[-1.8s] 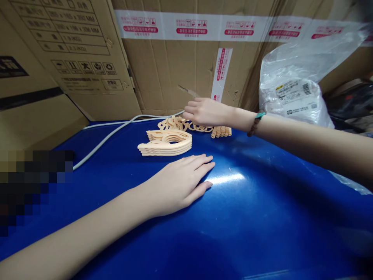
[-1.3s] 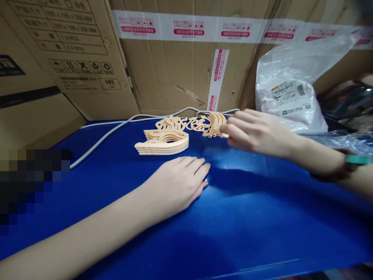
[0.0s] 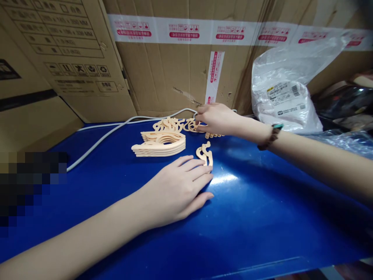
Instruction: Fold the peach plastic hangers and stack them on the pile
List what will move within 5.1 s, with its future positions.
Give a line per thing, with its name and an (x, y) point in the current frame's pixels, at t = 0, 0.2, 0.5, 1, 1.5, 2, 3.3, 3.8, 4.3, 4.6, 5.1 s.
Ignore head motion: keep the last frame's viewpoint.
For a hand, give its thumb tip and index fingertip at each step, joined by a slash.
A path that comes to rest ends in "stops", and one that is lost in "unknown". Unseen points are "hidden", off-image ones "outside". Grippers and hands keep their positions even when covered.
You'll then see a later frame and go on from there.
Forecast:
peach plastic hanger hook: hidden hidden hidden (203, 121) (221, 178) (231, 174) (233, 184) (230, 157) (224, 152) (223, 153) (225, 143)
peach plastic hanger arm: hidden hidden hidden hidden hidden hidden hidden (213, 175) (227, 182) stops
peach plastic hanger arm: hidden hidden hidden hidden hidden hidden hidden (216, 169) (229, 176) stops
left hand: (214, 194)/(214, 180) (209, 186)/(205, 173) (208, 186)/(206, 174) (206, 175)/(208, 168) (198, 165)/(211, 155) (210, 178)/(208, 174) (212, 185)/(211, 180) (200, 165)/(204, 158) (203, 166)/(202, 160) (208, 171)/(203, 166) (207, 180)/(203, 179)
right hand: (198, 127)/(199, 126) (192, 130)/(195, 128) (193, 127)/(195, 128) (207, 132)/(208, 133) (234, 177)/(234, 182) (239, 142)/(236, 136) unknown

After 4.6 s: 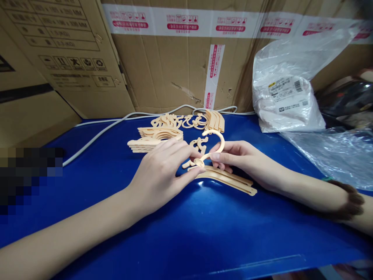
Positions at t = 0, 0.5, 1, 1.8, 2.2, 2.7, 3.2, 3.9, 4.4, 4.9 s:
peach plastic hanger hook: (219, 148) (222, 138) (220, 141) (222, 140) (222, 141) (222, 140) (222, 141) (225, 138) (224, 139) (221, 140)
peach plastic hanger arm: (223, 178) (223, 178) (224, 181) (185, 174) (173, 172) (169, 165) (171, 172) (177, 163) (178, 161) (181, 163)
left hand: (203, 166)/(198, 162) (202, 176)/(197, 175) (201, 178)/(195, 179) (190, 139)/(193, 154) (204, 182)/(182, 190) (192, 171)/(184, 177) (199, 178)/(186, 182) (198, 169)/(203, 159) (196, 168)/(205, 159) (199, 171)/(207, 160)
right hand: (209, 158)/(209, 165) (216, 145)/(221, 155) (215, 149)/(220, 159) (216, 147)/(221, 159) (216, 148)/(222, 159) (216, 148)/(222, 159) (216, 148)/(222, 159) (221, 149)/(223, 148) (220, 149)/(214, 134) (219, 151)/(213, 135)

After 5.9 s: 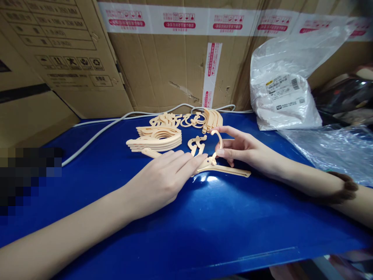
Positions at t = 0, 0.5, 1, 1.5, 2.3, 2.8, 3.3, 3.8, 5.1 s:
peach plastic hanger hook: (220, 142) (222, 143) (223, 143) (223, 144) (223, 145) (222, 145) (222, 146) (222, 148) (199, 142)
peach plastic hanger arm: (177, 162) (175, 162) (176, 162) (176, 162) (176, 162) (176, 163) (177, 163) (169, 167) (171, 182)
peach plastic hanger arm: (221, 169) (221, 169) (221, 169) (221, 169) (221, 169) (221, 169) (221, 169) (221, 169) (221, 179)
left hand: (190, 170)/(204, 160) (190, 169)/(202, 159) (192, 169)/(201, 160) (191, 168)/(201, 160) (191, 168)/(201, 159) (191, 168)/(201, 159) (191, 168)/(201, 159) (196, 172)/(201, 165) (197, 161)/(194, 164)
right hand: (216, 155)/(211, 134) (216, 153)/(211, 135) (216, 154)/(211, 134) (216, 154)/(210, 133) (216, 155)/(208, 132) (215, 156)/(207, 133) (215, 158)/(207, 134) (213, 161)/(206, 137) (213, 180)/(211, 173)

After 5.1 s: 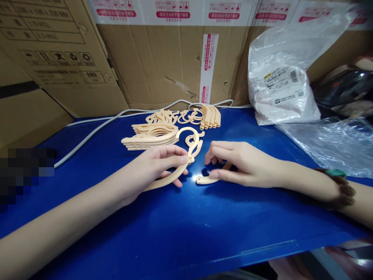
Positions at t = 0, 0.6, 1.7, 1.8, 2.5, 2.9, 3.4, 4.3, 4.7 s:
peach plastic hanger hook: (195, 138) (195, 140) (195, 143) (195, 143) (194, 143) (197, 142) (200, 145) (207, 152) (209, 155)
peach plastic hanger arm: (167, 180) (166, 182) (163, 188) (163, 188) (165, 188) (167, 187) (170, 186) (158, 171) (159, 171)
peach plastic hanger arm: (218, 175) (218, 166) (210, 169) (210, 169) (208, 171) (208, 171) (207, 172) (219, 166) (219, 162)
left hand: (193, 158)/(191, 161) (195, 157)/(197, 166) (195, 166)/(203, 162) (195, 166)/(204, 162) (196, 167)/(205, 165) (195, 164)/(203, 165) (203, 167)/(203, 177) (193, 176)/(187, 177) (198, 181)/(187, 181)
right hand: (210, 176)/(209, 169) (210, 175)/(212, 168) (209, 175)/(206, 169) (209, 176)/(206, 168) (208, 178)/(206, 171) (207, 178)/(209, 176) (209, 179)/(210, 179) (204, 179)/(213, 161) (206, 186)/(201, 139)

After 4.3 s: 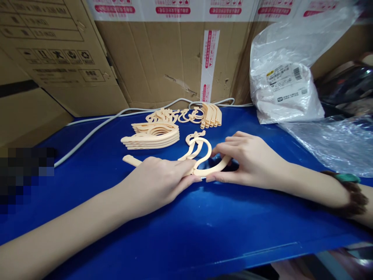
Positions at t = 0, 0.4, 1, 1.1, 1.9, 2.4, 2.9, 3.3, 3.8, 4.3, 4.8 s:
peach plastic hanger hook: (208, 151) (211, 154) (219, 162) (219, 161) (212, 145) (211, 142) (213, 137) (214, 135) (215, 139) (217, 142) (217, 147)
peach plastic hanger arm: (159, 171) (159, 171) (161, 174) (162, 174) (158, 171) (157, 172) (196, 180) (204, 169) (211, 167) (219, 166) (220, 165)
peach plastic hanger arm: (221, 166) (221, 162) (220, 168) (220, 168) (218, 151) (217, 148) (220, 137) (217, 131) (217, 131) (217, 135) (217, 141)
small peach plastic clip: (199, 145) (199, 145) (199, 145) (199, 145) (199, 145) (199, 145) (199, 145) (199, 145) (199, 146) (193, 155) (193, 155)
right hand: (206, 179)/(214, 161) (208, 186)/(202, 138) (210, 195)/(199, 143) (211, 195)/(199, 144) (211, 177)/(210, 168) (212, 169)/(207, 160) (213, 151)/(219, 153) (219, 148)/(219, 145) (221, 146)/(219, 144) (224, 144)/(221, 147) (226, 143)/(220, 148)

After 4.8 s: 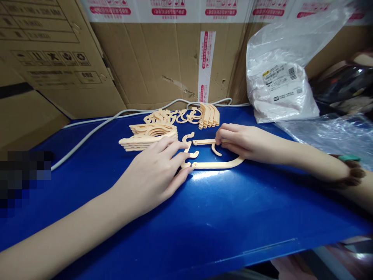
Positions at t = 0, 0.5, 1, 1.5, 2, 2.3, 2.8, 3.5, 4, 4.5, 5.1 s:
peach plastic hanger hook: (214, 148) (214, 147) (217, 143) (220, 137) (217, 140) (218, 140) (216, 144) (216, 144) (216, 144) (216, 142) (217, 134)
peach plastic hanger arm: (214, 142) (216, 142) (211, 143) (221, 134) (220, 136) (220, 135) (219, 139) (218, 139) (218, 138) (218, 136) (221, 128)
small peach plastic clip: (191, 156) (191, 162) (191, 163) (188, 161) (185, 158) (191, 158) (188, 165) (182, 166) (183, 168) (183, 165) (184, 170)
left hand: (192, 166)/(190, 160) (191, 171)/(183, 170) (185, 165)/(185, 168) (184, 162)/(183, 162) (199, 168)/(187, 162) (192, 165)/(199, 150) (194, 169)/(184, 177) (205, 177)/(183, 172) (194, 169)/(182, 173) (196, 170)/(180, 170) (200, 177)/(179, 178)
right hand: (223, 144)/(218, 148) (221, 143)/(219, 142) (213, 171)/(211, 164) (214, 172)/(211, 168) (215, 169)/(209, 163) (214, 168)/(210, 166) (213, 171)/(212, 170) (213, 172)/(211, 168) (213, 172)/(211, 169) (214, 171)/(208, 165) (215, 168)/(208, 164)

